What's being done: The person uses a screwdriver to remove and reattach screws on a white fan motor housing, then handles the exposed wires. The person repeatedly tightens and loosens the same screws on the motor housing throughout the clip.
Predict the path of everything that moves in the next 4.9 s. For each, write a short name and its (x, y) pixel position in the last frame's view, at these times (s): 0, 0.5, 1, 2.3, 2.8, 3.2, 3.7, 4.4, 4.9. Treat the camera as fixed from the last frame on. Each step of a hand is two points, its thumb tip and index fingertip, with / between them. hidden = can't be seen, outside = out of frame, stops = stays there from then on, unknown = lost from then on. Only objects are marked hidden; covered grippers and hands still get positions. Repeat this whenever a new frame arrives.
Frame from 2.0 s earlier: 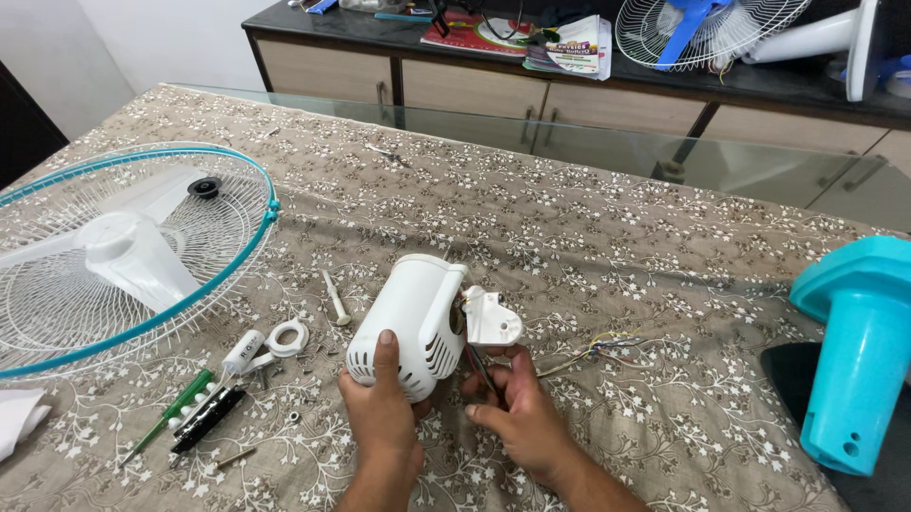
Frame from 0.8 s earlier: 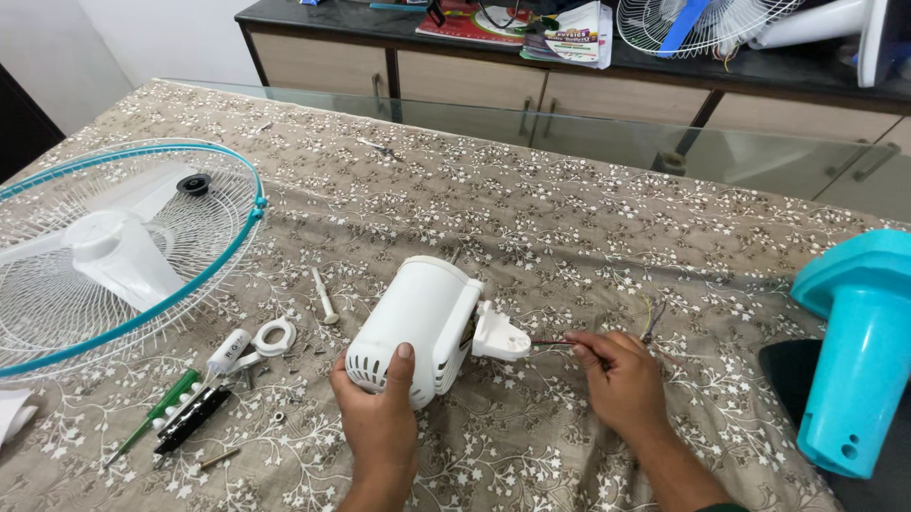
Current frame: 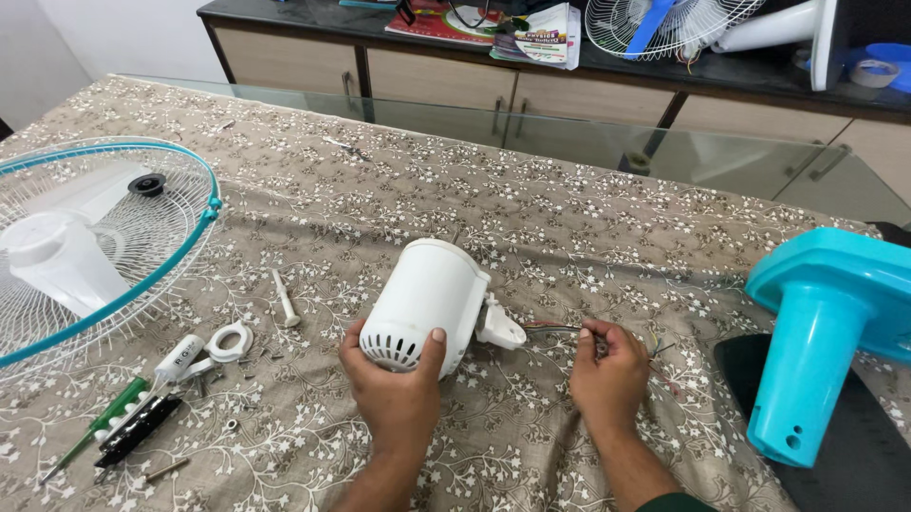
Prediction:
white fan motor housing: (427, 307) (434, 312) (438, 318) (434, 320) (438, 319) (417, 313) (376, 307) stops
bundle of coloured motor wires: (584, 330) (578, 334) (597, 364) (617, 391) (612, 388) (602, 384) (560, 374) (561, 376) (549, 385)
left hand: (440, 337)/(358, 326) (450, 369)/(357, 319) (451, 393)/(390, 316) (452, 400)/(385, 320) (455, 388)/(374, 309) (436, 375)/(353, 312) (399, 368)/(311, 315) (558, 460)/(551, 414) (564, 428)/(557, 390)
right hand: (584, 333)/(585, 328) (583, 334)/(586, 329) (602, 374)/(606, 360) (718, 413)/(741, 406) (643, 417)/(666, 384) (645, 414)/(665, 384) (643, 416)/(662, 388) stops

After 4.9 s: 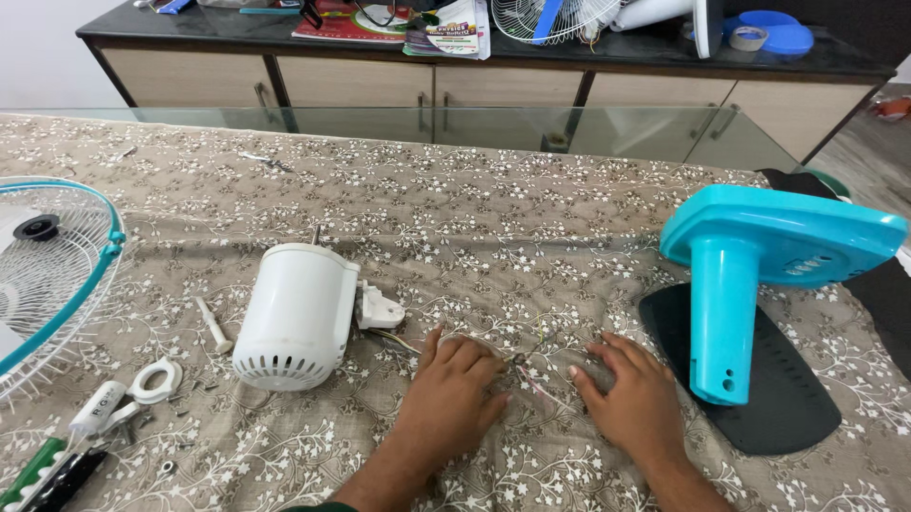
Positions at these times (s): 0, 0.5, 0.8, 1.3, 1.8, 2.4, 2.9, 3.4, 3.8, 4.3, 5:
bundle of coloured motor wires: (487, 361) (450, 404) (451, 403) (457, 390) (469, 399) (472, 413) (473, 416) (472, 416) (474, 414) (465, 401) (475, 401)
left hand: (506, 399)/(497, 365) (462, 413)/(461, 396) (459, 413)/(458, 399) (450, 395)/(448, 396) (457, 403)/(452, 402) (464, 423)/(455, 419) (467, 419)/(456, 421) (468, 419)/(457, 421) (466, 418)/(458, 419) (455, 398)/(447, 413) (466, 409)/(460, 413)
right hand: (577, 374)/(594, 350) (576, 370)/(592, 340) (508, 406)/(511, 363) (487, 404)/(487, 390) (489, 408)/(494, 401) (493, 408)/(479, 389) (491, 412)/(488, 405) (494, 411)/(487, 399) (494, 406)/(488, 398) (485, 430)/(493, 401) (514, 388)/(513, 382)

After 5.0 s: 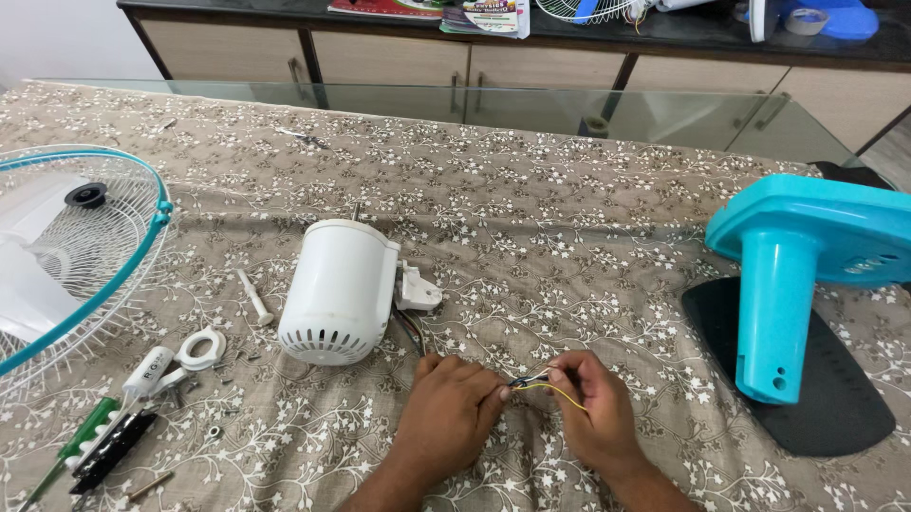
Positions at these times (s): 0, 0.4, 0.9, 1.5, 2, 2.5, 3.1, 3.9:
right hand: (552, 373)/(552, 367) (585, 358)/(581, 354) (534, 392)/(544, 374) (524, 399)/(534, 390) (518, 405)/(532, 405) (522, 397)/(523, 375) (533, 405)/(527, 376) (529, 392)/(537, 385)

